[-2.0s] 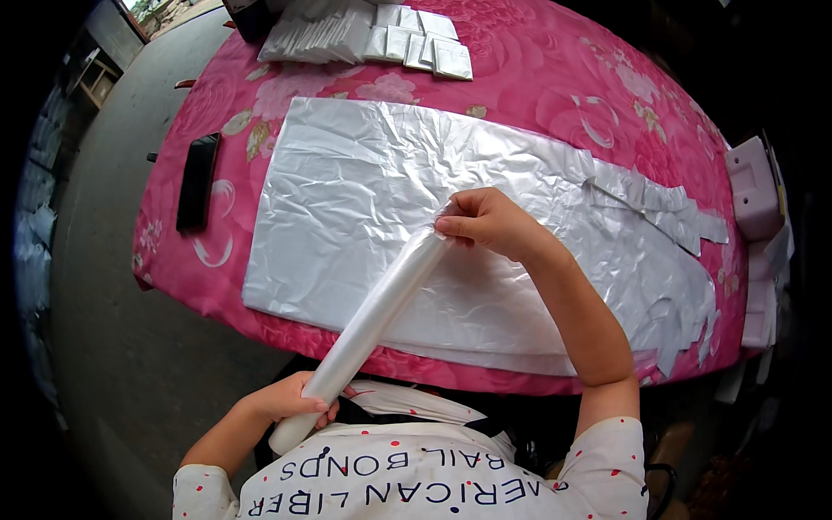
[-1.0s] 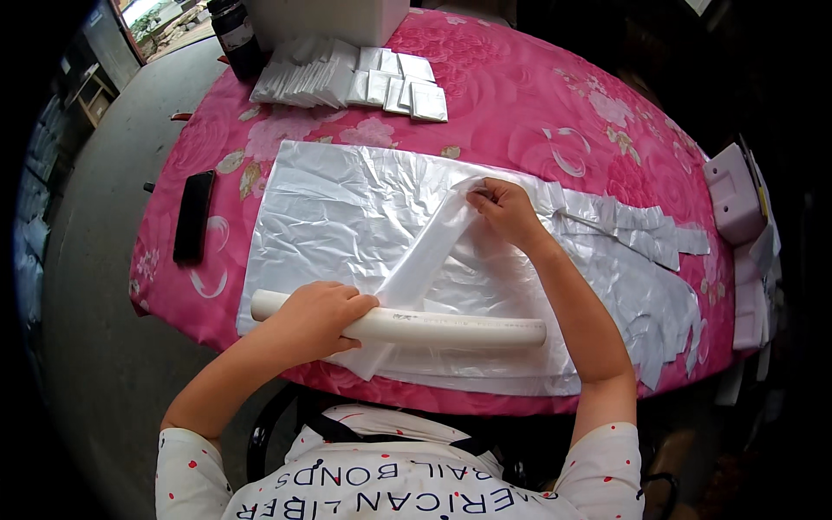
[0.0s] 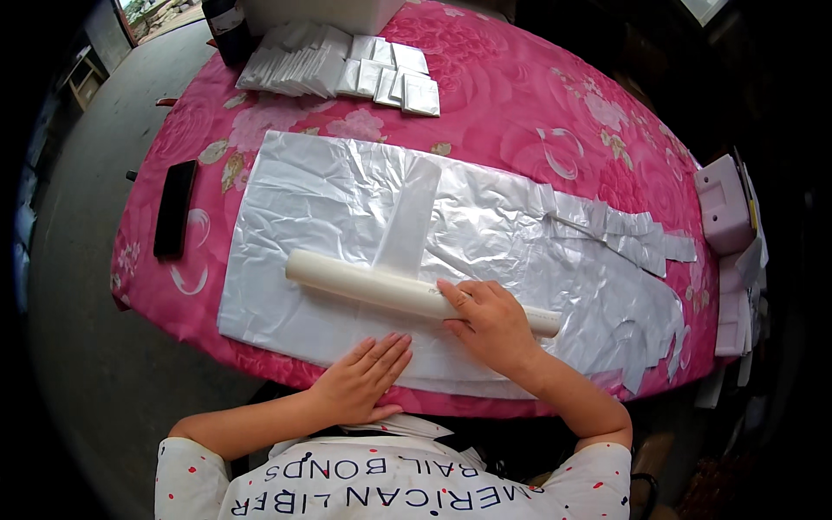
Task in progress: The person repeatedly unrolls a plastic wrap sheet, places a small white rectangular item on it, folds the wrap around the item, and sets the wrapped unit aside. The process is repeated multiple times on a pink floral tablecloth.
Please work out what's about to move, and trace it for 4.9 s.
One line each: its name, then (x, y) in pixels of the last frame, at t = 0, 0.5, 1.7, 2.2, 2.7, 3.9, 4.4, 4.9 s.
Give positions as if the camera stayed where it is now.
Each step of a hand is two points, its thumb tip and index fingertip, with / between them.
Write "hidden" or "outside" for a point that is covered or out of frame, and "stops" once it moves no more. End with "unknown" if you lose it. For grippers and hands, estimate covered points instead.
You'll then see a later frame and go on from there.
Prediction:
white plastic pipe: (422, 298) (431, 320) (416, 195) stops
thin translucent plastic sheet: (400, 253) (401, 268) (397, 301) (404, 269) (404, 269) (394, 312) (391, 280) (398, 281)
left hand: (401, 409)/(403, 352) (379, 404)/(397, 353) (366, 363)/(390, 342) (380, 303)/(381, 277) (407, 341)/(400, 278) (365, 347)/(384, 330) (372, 303)/(351, 251) (412, 321)/(405, 259)
right hand: (453, 320)/(447, 279) (468, 337)/(460, 297) (415, 350)/(398, 327) (418, 300)/(419, 301) (415, 298)/(422, 300) (420, 340)/(405, 327) (409, 285)/(416, 301) (408, 283)/(419, 301)

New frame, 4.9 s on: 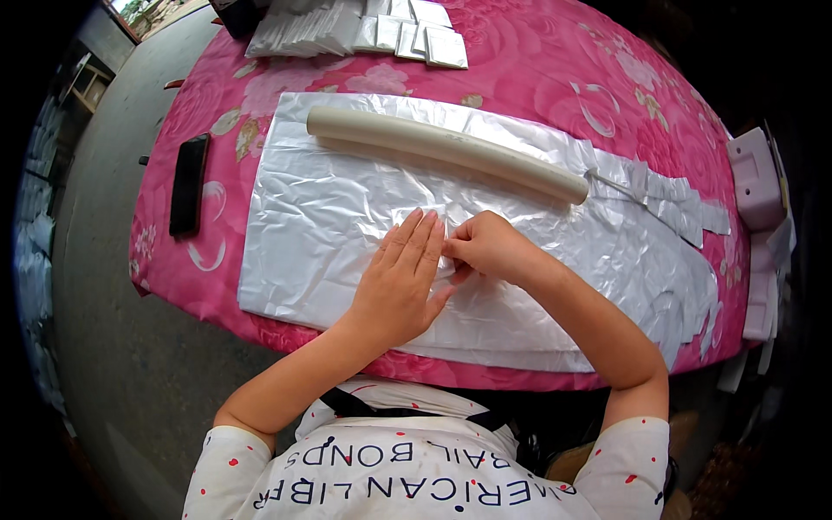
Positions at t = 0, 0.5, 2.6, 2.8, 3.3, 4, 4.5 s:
white plastic pipe: (450, 148) (450, 148) (450, 148) (450, 148) (468, 171) (536, 265) (545, 269)
thin translucent plastic sheet: (429, 243) (432, 248) (426, 12) (434, 11) stops
thin translucent plastic sheet: (474, 204) (474, 204) (474, 204) (474, 204) (474, 204) (474, 204) (612, 269)
left hand: (444, 287)/(436, 220) (457, 300)/(419, 209) (331, 346)/(326, 321) (332, 343)/(326, 319) (378, 343)/(380, 303) (546, 356)/(551, 301) (551, 360)/(560, 311)
right hand: (439, 245)/(452, 265) (453, 278)/(473, 270) (444, 28)/(457, 26) (460, 25)/(471, 25) (541, 251)/(558, 206) (660, 275)/(667, 258) (686, 287)/(689, 290)

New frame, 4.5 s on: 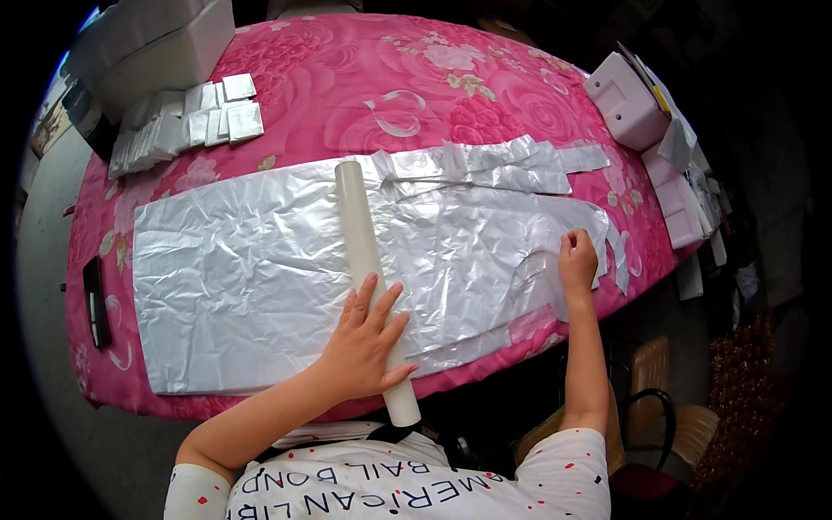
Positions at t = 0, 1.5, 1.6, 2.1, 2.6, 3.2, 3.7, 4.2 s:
white plastic pipe: (370, 286) (388, 288) (389, 288) (380, 292) stops
thin translucent plastic sheet: (397, 266) (311, 273) (314, 272) (314, 268) (288, 270) (269, 284) (279, 279) (288, 270)
left hand: (413, 367)/(403, 318) (363, 317)/(359, 269) (368, 321)/(363, 272) (373, 323)/(361, 273) (374, 328)/(361, 277) (364, 324)/(352, 273) (328, 272)/(293, 223) (334, 271)/(296, 222)
right hand: (562, 237)/(567, 238) (399, 397)/(415, 387) (399, 397)/(417, 389) (371, 233)/(378, 251) (257, 200)/(268, 176) (275, 260)/(250, 236) (381, 179)/(390, 147) (508, 144)/(533, 135)

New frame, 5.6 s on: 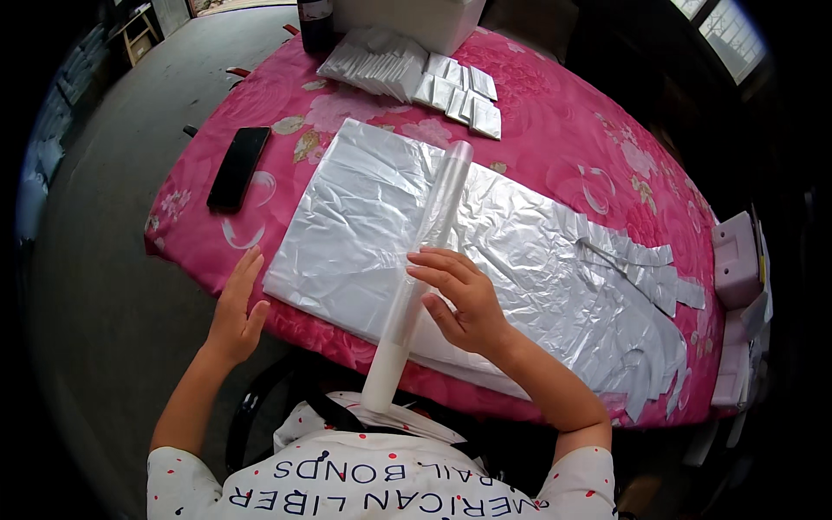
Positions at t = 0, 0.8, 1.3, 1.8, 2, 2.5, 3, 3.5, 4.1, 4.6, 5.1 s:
white plastic pipe: (420, 270) (317, 225) (372, 233) (398, 260) (400, 260) (403, 283) (382, 326) (374, 329) (345, 365) (441, 375) (454, 299)
thin translucent plastic sheet: (377, 240) (319, 206) (379, 209) (409, 234) (412, 234) (421, 263) (397, 313) (396, 311) (511, 268) (476, 272) (477, 258)
left hand: (272, 301)/(263, 254) (294, 346)/(270, 297) (327, 375)/(344, 345) (338, 391)/(368, 381) (344, 386)/(377, 378) (358, 328)/(370, 348) (328, 372)/(344, 388) (333, 377)/(340, 388) (291, 398)/(299, 395) (352, 361)/(365, 323) (424, 388)/(451, 335)
right hand: (420, 303)/(408, 275) (287, 201)/(297, 156) (365, 176)/(375, 163) (411, 214)/(404, 184) (411, 220)/(403, 189) (414, 238)/(421, 225) (517, 225)/(508, 220) (473, 237)/(471, 247) (584, 219)/(581, 224) (549, 207)/(547, 213) (524, 194)/(524, 195)

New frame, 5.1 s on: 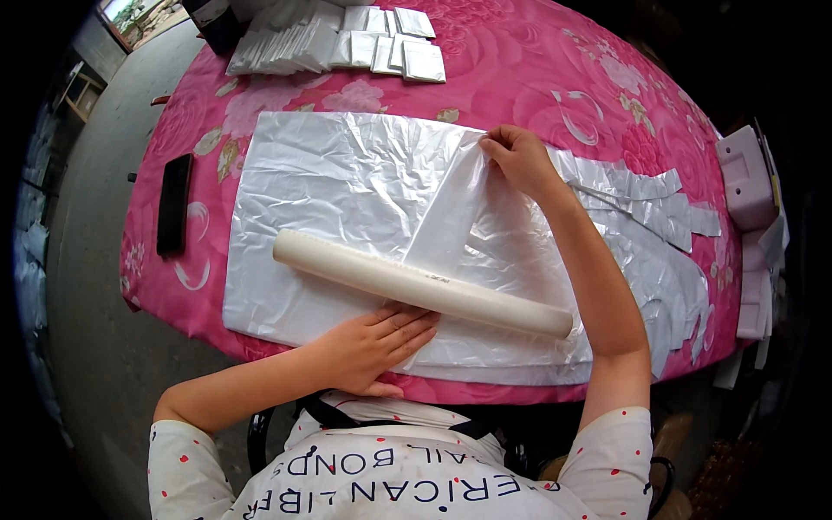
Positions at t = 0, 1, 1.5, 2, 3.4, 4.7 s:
white plastic pipe: (422, 287) (452, 313) (446, 147) (445, 160) stops
thin translucent plastic sheet: (439, 234) (434, 245) (429, 263) (428, 282) (436, 241) (426, 248)
left hand: (409, 393)/(427, 329) (415, 401)/(440, 348) (390, 385)/(427, 356) (398, 380)/(427, 358) (417, 298)/(429, 249) (405, 265)/(377, 213)
right hand: (484, 141)/(486, 142) (482, 324)/(466, 290) (463, 160)/(453, 131) (451, 338)/(425, 312) (454, 283)/(438, 243) (443, 251)/(455, 270)

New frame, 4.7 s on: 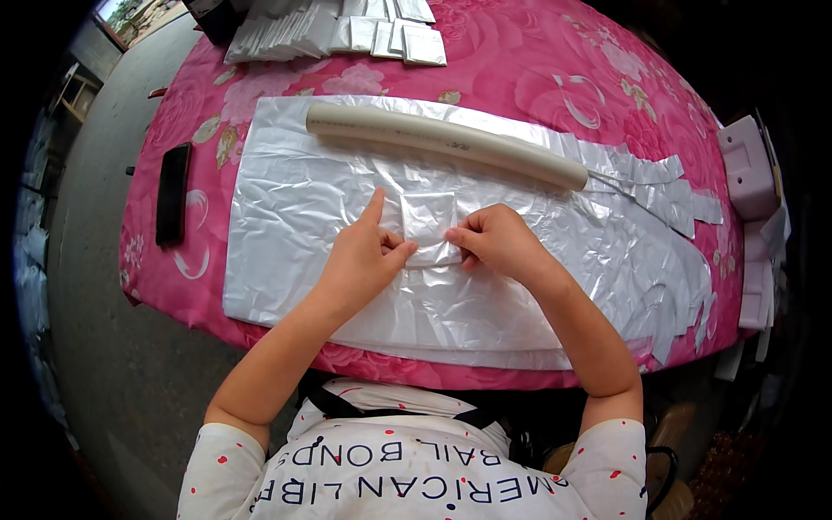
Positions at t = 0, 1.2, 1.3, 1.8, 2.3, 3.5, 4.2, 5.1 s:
white plastic pipe: (450, 140) (450, 140) (450, 140) (450, 140) (450, 140) (428, 147) (521, 266) (545, 275)
thin translucent plastic sheet: (430, 230) (438, 234) (432, 228) (437, 229) (293, 349) (440, 45) stops
thin translucent plastic sheet: (481, 198) (481, 198) (481, 198) (481, 198) (481, 198) (481, 198) (481, 198) (507, 241)
left hand: (410, 247)/(381, 194) (440, 327)/(449, 257) (423, 328)/(433, 263) (350, 326)/(354, 300) (325, 372)/(332, 362) (353, 355)/(358, 330) (533, 348)/(540, 286) (504, 290)/(508, 290)
right hand: (448, 233)/(460, 252) (460, 264)/(481, 269) (460, 263)/(481, 269) (440, 242)/(447, 218) (297, 372)/(274, 331) (502, 165)/(504, 133) (631, 273)/(637, 249) (521, 347)/(524, 323)

